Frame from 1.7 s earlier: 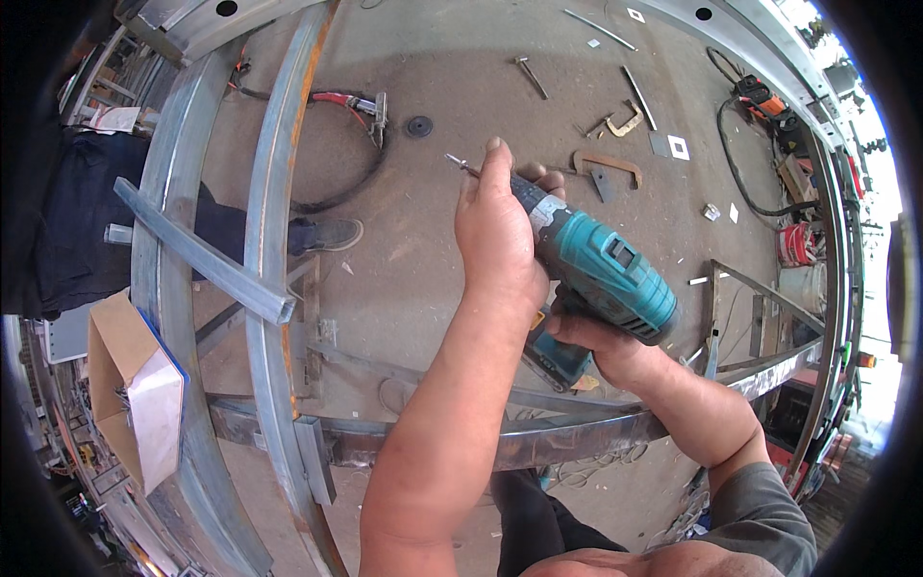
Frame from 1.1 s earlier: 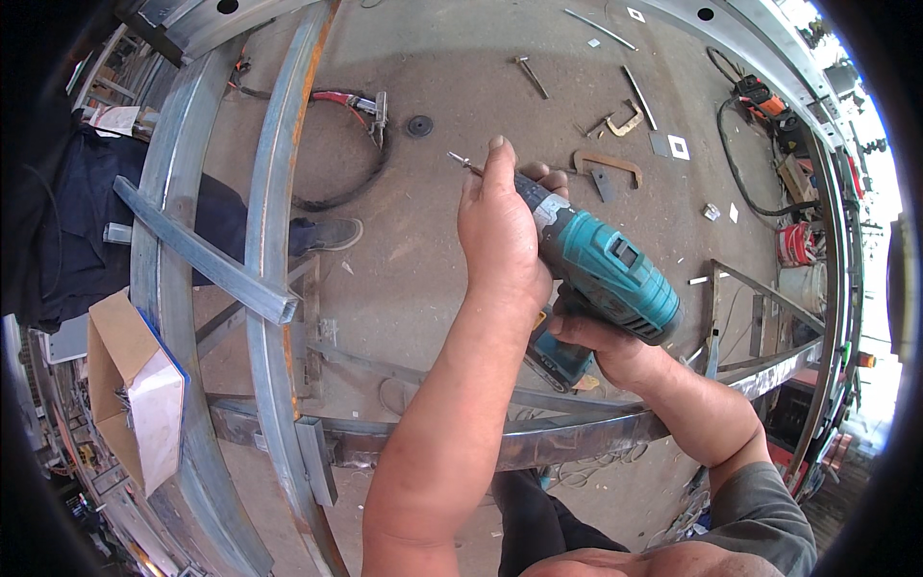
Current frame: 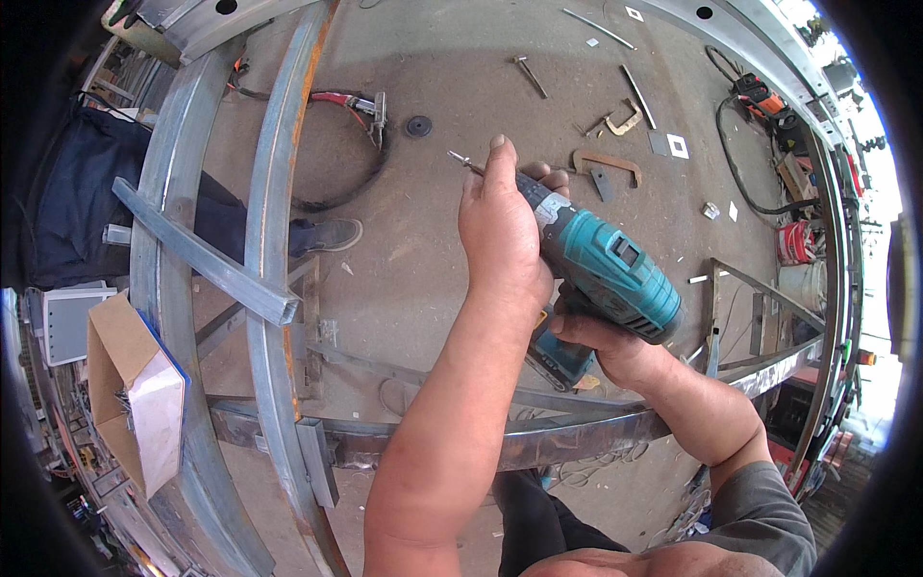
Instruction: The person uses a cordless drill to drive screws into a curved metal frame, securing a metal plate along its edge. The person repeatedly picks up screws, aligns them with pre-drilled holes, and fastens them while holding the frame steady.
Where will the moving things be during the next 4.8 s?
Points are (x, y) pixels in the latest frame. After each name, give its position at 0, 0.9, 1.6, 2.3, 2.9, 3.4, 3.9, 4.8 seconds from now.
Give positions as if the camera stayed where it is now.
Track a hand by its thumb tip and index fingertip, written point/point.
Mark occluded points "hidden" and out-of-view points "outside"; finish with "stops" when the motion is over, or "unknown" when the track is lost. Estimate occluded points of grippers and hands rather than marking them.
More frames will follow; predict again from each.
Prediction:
teal cordless drill: (597, 270) (596, 270) (599, 264) (602, 261) (642, 243) (679, 231) (661, 260) (643, 251)
left hand: (499, 142)/(518, 160) (494, 141)/(516, 160) (491, 140)/(520, 158) (497, 140)/(528, 158) (454, 133)/(495, 147) unknown
right hand: (556, 322)/(556, 295) (554, 325)/(556, 292) (556, 322)/(553, 283) (559, 320)/(554, 280) (584, 291)/(589, 229) (635, 270)/(628, 215) (609, 316)/(608, 249) (582, 307)/(585, 239)

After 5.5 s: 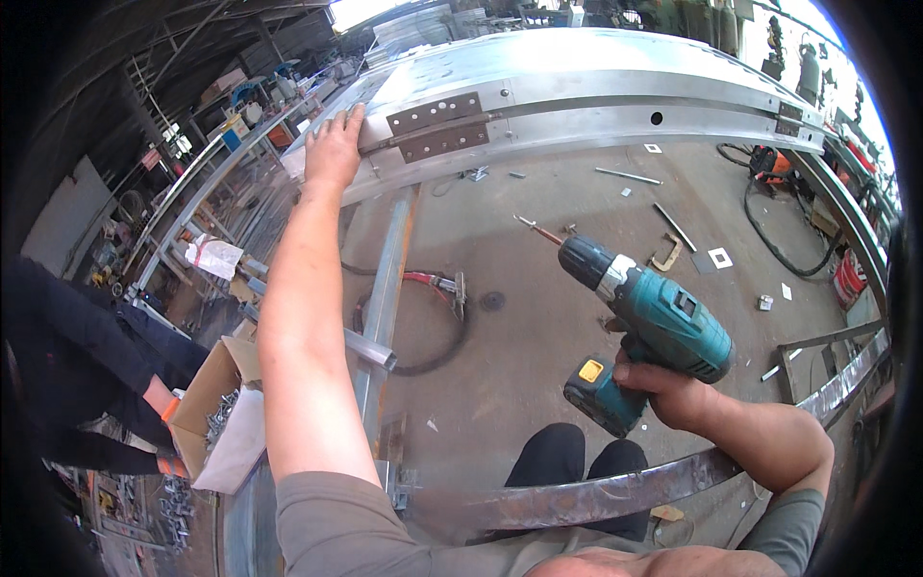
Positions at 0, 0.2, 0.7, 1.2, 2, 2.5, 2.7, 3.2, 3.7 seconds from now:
teal cordless drill: (656, 317) (653, 323) (659, 330) (657, 333) (655, 338) stops
left hand: (346, 143)/(357, 107) (343, 144)/(348, 113) (340, 146)/(348, 112) (341, 145)/(348, 110) (344, 140)/(348, 110) (344, 140)/(348, 111) (344, 140)/(348, 112) (366, 134)/(368, 109) (360, 132)/(365, 103)
right hand: (619, 375)/(610, 328) (616, 384)/(608, 335) (620, 392)/(611, 343) (618, 394)/(610, 346) (617, 406)/(609, 352) (615, 409)/(607, 353) (615, 408)/(607, 354) (622, 403)/(616, 351) (619, 408)/(614, 351)

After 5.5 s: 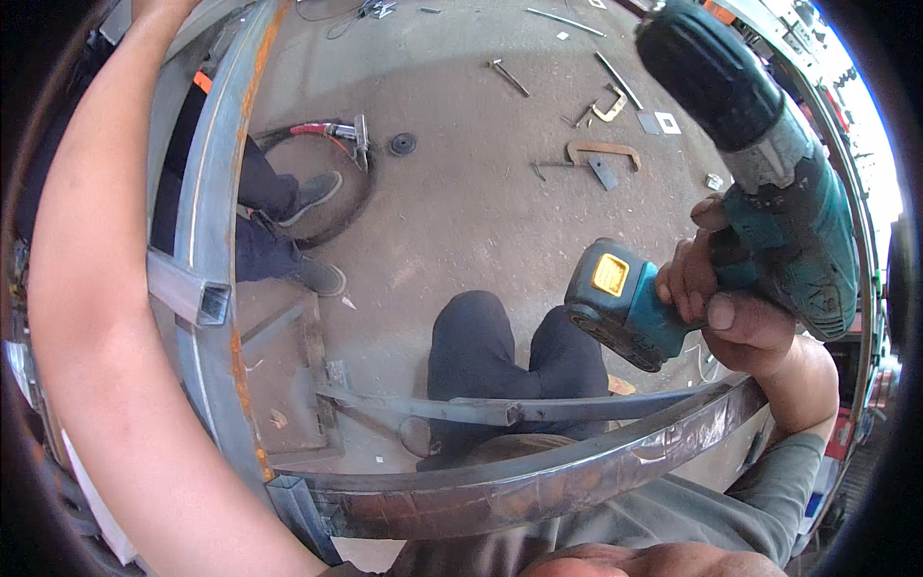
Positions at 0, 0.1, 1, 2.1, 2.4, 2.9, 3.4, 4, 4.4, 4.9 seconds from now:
teal cordless drill: (772, 231) (771, 229) (744, 224) stops
right hand: (713, 315)/(686, 196) (707, 317)/(681, 201) (700, 311)/(669, 200) (697, 316)/(670, 209) (696, 316)/(669, 209) (694, 318)/(667, 209) (686, 321)/(666, 219) (686, 323)/(666, 231) (684, 329)/(661, 224) (683, 328)/(661, 218)

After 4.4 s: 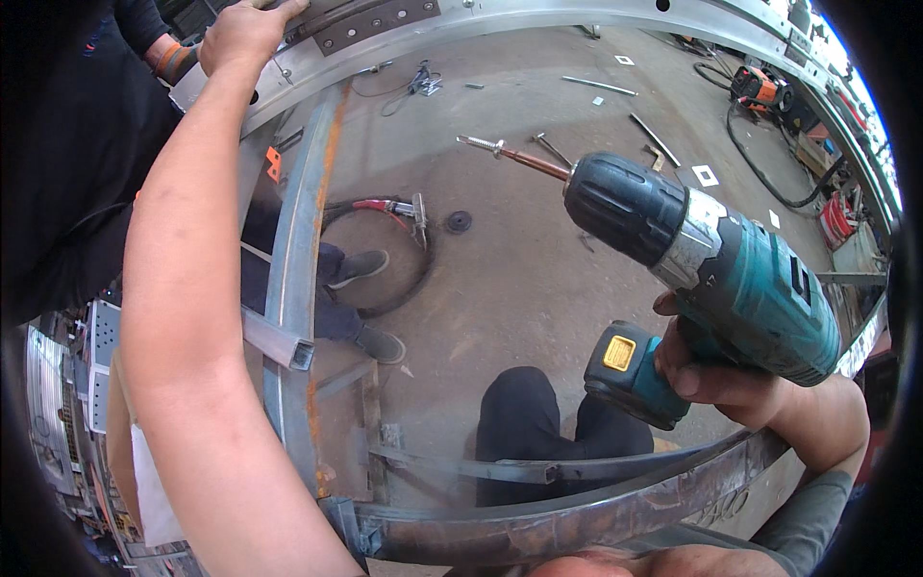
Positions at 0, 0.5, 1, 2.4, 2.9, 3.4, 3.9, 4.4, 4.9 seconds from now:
teal cordless drill: (736, 288) (737, 284) (737, 293) (626, 249) (628, 240) (618, 241) (686, 290) (695, 287) (702, 291)
right hand: (681, 389)/(663, 298) (680, 388)/(663, 293) (677, 391)/(661, 299) (591, 341)/(579, 264) (583, 337)/(567, 265) (591, 346)/(584, 297) (647, 392)/(635, 341) (658, 389)/(639, 307) (661, 393)/(641, 306)

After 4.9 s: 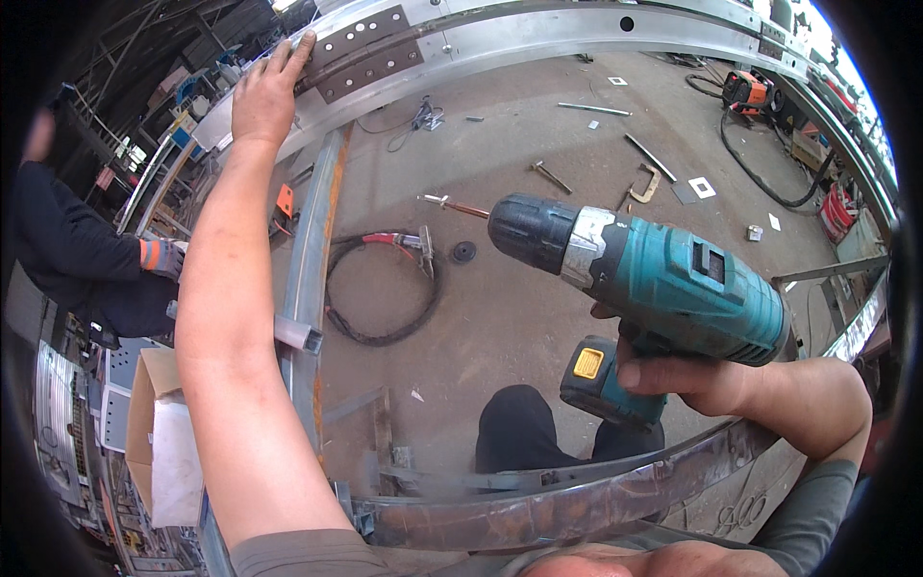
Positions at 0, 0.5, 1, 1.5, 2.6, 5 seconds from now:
teal cordless drill: (658, 286) (655, 286) (661, 288) (663, 282) (690, 282) (605, 252)
left hand: (276, 80)/(312, 34) (276, 79)/(311, 33) (278, 77)/(314, 35) (284, 74)/(317, 35) (294, 72)/(314, 31) unknown
right hand: (624, 383)/(603, 307) (625, 382)/(601, 307) (627, 381)/(606, 307) (629, 380)/(608, 301) (651, 374)/(633, 289) (558, 344)/(547, 303)

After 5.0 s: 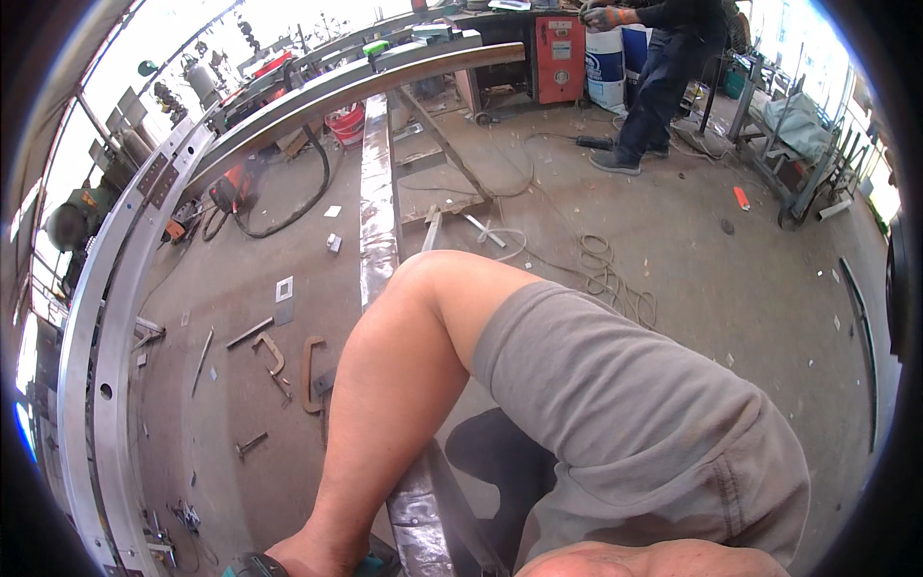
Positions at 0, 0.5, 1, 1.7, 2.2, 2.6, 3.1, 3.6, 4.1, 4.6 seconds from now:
teal cordless drill: (260, 567) outside (272, 562) (267, 562) (267, 562) (265, 568) (268, 561) stops

